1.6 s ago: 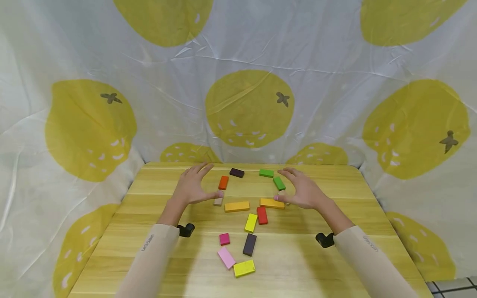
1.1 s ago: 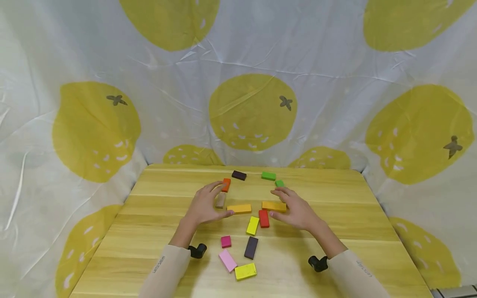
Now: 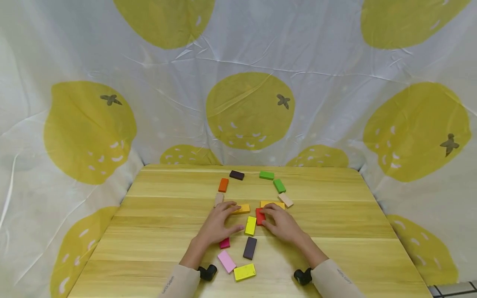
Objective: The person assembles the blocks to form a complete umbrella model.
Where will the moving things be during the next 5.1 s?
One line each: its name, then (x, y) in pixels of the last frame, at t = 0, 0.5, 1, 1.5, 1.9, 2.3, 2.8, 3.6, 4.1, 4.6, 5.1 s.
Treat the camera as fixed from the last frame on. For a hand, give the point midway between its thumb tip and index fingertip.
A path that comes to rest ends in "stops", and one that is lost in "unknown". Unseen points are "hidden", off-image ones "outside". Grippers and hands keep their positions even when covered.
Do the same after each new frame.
red block: (260, 216) (256, 213) (254, 212) stops
left hand: (238, 218) (241, 221) (242, 221) (242, 225) (244, 227) (247, 226) (247, 225) stops
right hand: (255, 217) (251, 214) (250, 212) (251, 210) (249, 211) (249, 211) (249, 212) (249, 212) (250, 212) (254, 221) (250, 239)

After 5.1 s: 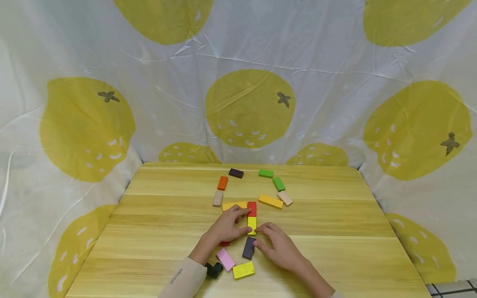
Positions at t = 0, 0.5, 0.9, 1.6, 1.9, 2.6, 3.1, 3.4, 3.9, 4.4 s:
right hand: (249, 238) (245, 245) (248, 244) (247, 244) (248, 244) (250, 241) (251, 239) (253, 237) (264, 212) (261, 207)

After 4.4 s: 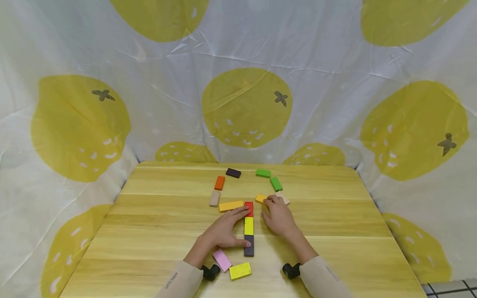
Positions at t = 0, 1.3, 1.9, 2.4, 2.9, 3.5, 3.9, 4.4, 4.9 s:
right hand: (258, 207) (255, 201) (254, 202) (252, 207) (247, 218) stops

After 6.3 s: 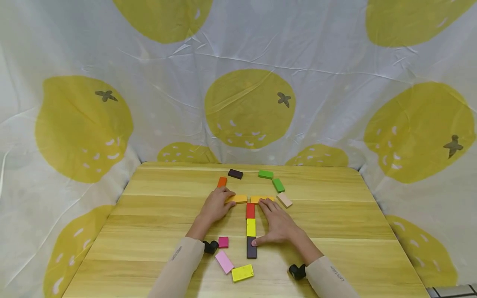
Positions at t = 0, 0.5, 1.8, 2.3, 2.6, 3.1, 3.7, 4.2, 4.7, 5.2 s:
left hand: (231, 199) (233, 199) (243, 208) (243, 212) (247, 218) unknown

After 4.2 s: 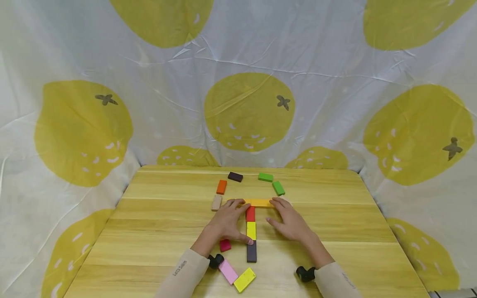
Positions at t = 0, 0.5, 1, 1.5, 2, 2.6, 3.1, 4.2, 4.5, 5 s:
right hand: (264, 210) (282, 207) (279, 205) (278, 202) (276, 201) (273, 201) (273, 201) (275, 185) (273, 186) (269, 186)

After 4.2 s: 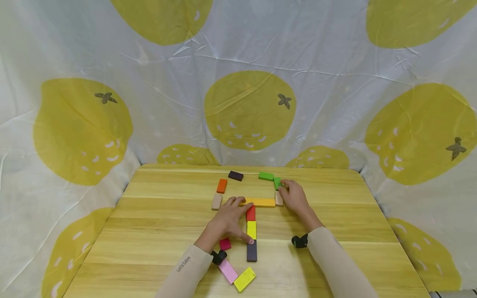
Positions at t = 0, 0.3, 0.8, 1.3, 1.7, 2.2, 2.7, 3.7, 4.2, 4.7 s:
green block: (278, 184) (277, 183) (273, 183) stops

